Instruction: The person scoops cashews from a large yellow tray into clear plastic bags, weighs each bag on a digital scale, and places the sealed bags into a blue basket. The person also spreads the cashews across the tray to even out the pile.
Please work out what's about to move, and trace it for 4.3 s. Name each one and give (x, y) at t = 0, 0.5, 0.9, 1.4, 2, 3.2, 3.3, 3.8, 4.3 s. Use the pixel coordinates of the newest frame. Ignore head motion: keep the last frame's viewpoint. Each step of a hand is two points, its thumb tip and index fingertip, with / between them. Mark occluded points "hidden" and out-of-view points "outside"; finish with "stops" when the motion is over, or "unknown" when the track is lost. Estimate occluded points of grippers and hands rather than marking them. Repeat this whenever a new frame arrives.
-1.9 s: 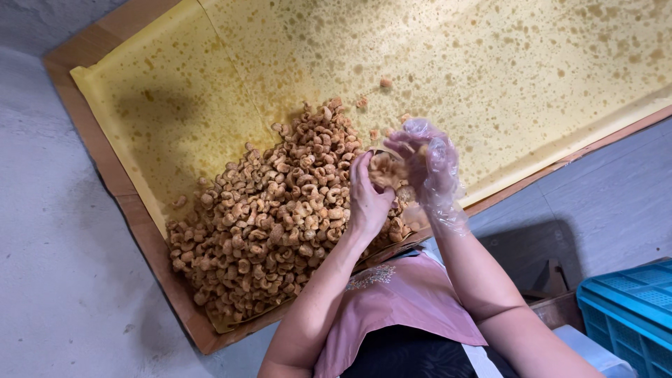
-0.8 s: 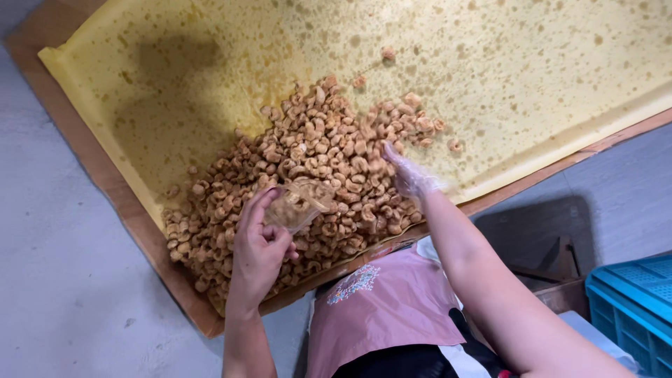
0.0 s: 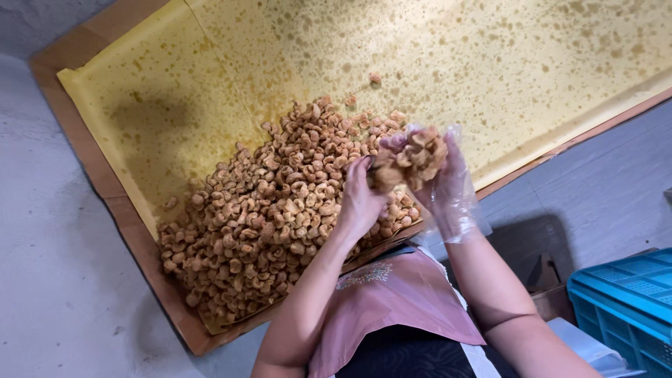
clear plastic bag of cashews: (386, 178) (393, 180) (379, 174) (340, 188) (328, 207) (390, 167) (385, 170) (353, 183) (370, 171)
left hand: (382, 197)/(365, 158) (385, 187)/(378, 153) (368, 188)/(362, 153) (329, 202)/(334, 162) (315, 234)/(310, 194) (379, 186)/(375, 151) (375, 185)/(370, 151) (345, 199)/(343, 162) (360, 186)/(360, 151)
right hand: (450, 133)/(413, 133) (431, 133)/(433, 128) (458, 113)/(460, 113) (428, 108)/(427, 112) (368, 146)/(360, 156) (449, 135)/(443, 127) (467, 125)/(464, 118) (413, 159)/(410, 159) (406, 159)/(404, 147)

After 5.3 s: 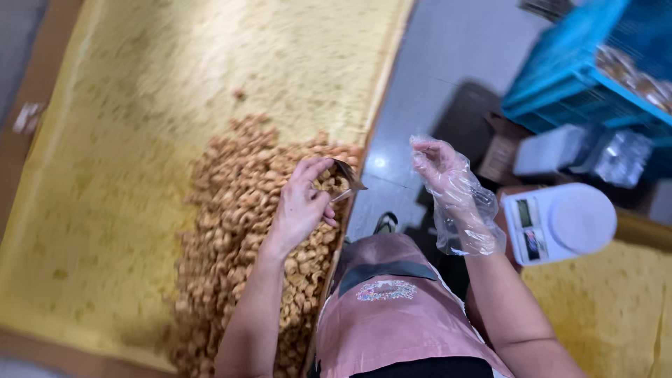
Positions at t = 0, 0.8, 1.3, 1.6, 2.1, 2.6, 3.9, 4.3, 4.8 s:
clear plastic bag of cashews: (334, 184) (664, 225) outside outside outside outside outside outside (658, 236)
left hand: (325, 196)/(334, 163) outside outside outside outside outside outside (659, 229)/outside outside
right hand: (414, 158)/(414, 147) (613, 319)/(619, 315) (615, 289)/(617, 284) (626, 288)/(631, 284) (619, 289)/(624, 286) (597, 292)/(603, 288) (596, 287)/(604, 284) (599, 287)/(606, 284) (645, 292)/(660, 283)

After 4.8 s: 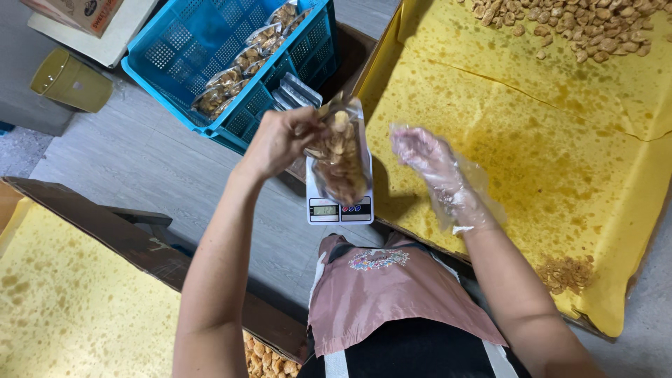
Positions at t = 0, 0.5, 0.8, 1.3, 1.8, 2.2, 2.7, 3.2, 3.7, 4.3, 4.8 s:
clear plastic bag of cashews: (339, 155) (379, 228) (369, 217) (369, 225) (370, 224) (373, 227) (369, 228) (368, 225) (370, 230) (364, 232) (173, 58)
left hand: (326, 132)/(324, 132) (367, 170)/(341, 174) (352, 180)/(362, 152) (358, 201)/(370, 176) (371, 186)/(380, 183) (362, 177)/(350, 172) (357, 167)/(348, 166) (357, 167)/(356, 150) (358, 182)/(348, 175) (319, 203)/(325, 179) (140, 64)/(146, 35)
right hand: (401, 153)/(397, 134) (379, 163)/(371, 163) (394, 153)/(362, 150) (374, 170)/(359, 159) (382, 166)/(370, 164) (374, 166)/(375, 167) (366, 165)/(360, 159) (383, 166)/(372, 162) (386, 166)/(379, 164) (358, 174)/(349, 171) (306, 60)/(296, 61)

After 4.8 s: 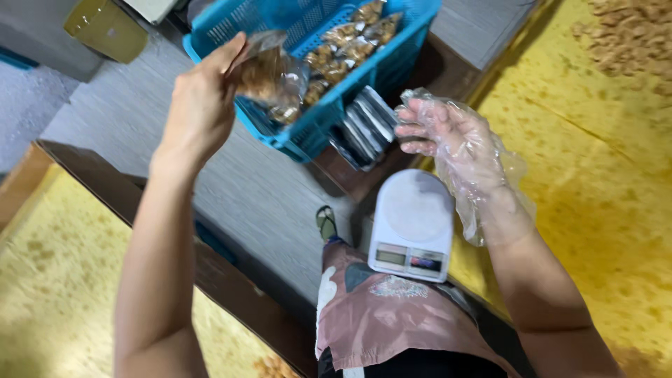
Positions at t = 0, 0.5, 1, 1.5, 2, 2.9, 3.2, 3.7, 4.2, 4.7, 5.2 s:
clear plastic bag of cashews: (271, 77) (269, 93) hidden hidden hidden hidden hidden hidden hidden hidden hidden
pile of cashews: (635, 40) (635, 40) (635, 40) (635, 40) (635, 40) (635, 40) (635, 40) (647, 56) (621, 79) (593, 85) (573, 92)
left hand: (234, 80)/(247, 47) (262, 91)/(265, 79) (274, 53)/(280, 32) outside outside outside outside outside outside outside outside
right hand: (436, 117)/(414, 107) (377, 111)/(370, 114) (351, 55)/(354, 61) outside outside outside outside outside outside outside outside

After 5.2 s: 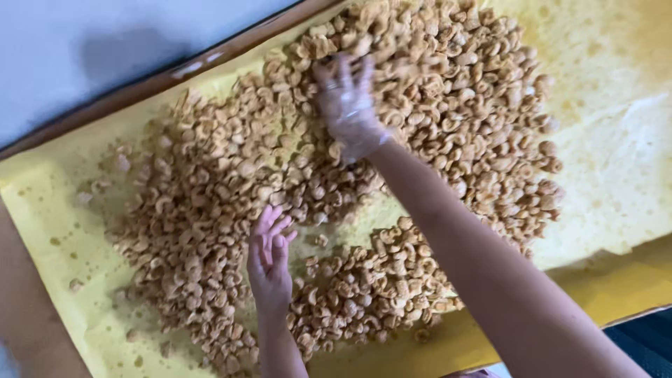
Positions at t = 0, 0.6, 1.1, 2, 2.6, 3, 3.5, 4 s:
pile of cashews: (346, 173) (367, 155) (394, 146) (411, 146) (397, 146) (396, 133) (397, 121) (400, 128)
left hand: (277, 233)/(268, 207) (367, 191)/(359, 159) (437, 175)/(428, 142) (495, 100)/(483, 76) (560, 95)/(546, 74) (633, 106)/(620, 79) (603, 131)/(597, 104) (559, 131)/(558, 101)
right hand: (334, 115)/(318, 94) (430, 234)/(402, 181) (401, 159)/(384, 124) outside (640, 29)/outside (572, 142)/(595, 114) outside (575, 241)/(557, 187)

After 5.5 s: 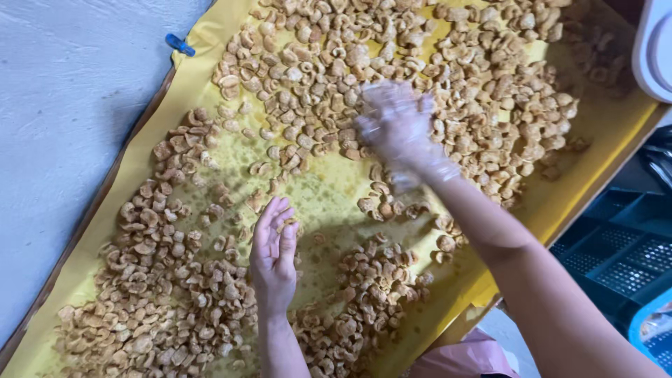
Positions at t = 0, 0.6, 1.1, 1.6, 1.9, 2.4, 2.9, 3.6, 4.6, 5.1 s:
pile of cashews: (315, 178) (312, 210) (283, 281) (281, 269) (278, 256) (261, 265) (269, 255) (279, 272) (254, 331) (242, 301)
left hand: (288, 228)/(275, 200) (303, 257)/(288, 227) (263, 336)/(251, 307) (226, 326)/(218, 304) (202, 321)/(193, 301) (180, 314)/(175, 294) (181, 309)/(177, 285) (195, 362)/(188, 337) outside outside
right hand: (357, 129)/(359, 96) (349, 261)/(337, 225) (340, 326)/(328, 265) (284, 287)/(278, 265) (223, 320)/(198, 296) (141, 291)/(112, 263) (236, 231)/(235, 186) (266, 359)/(249, 335) (267, 369)/(255, 324) (186, 327)/(196, 281)

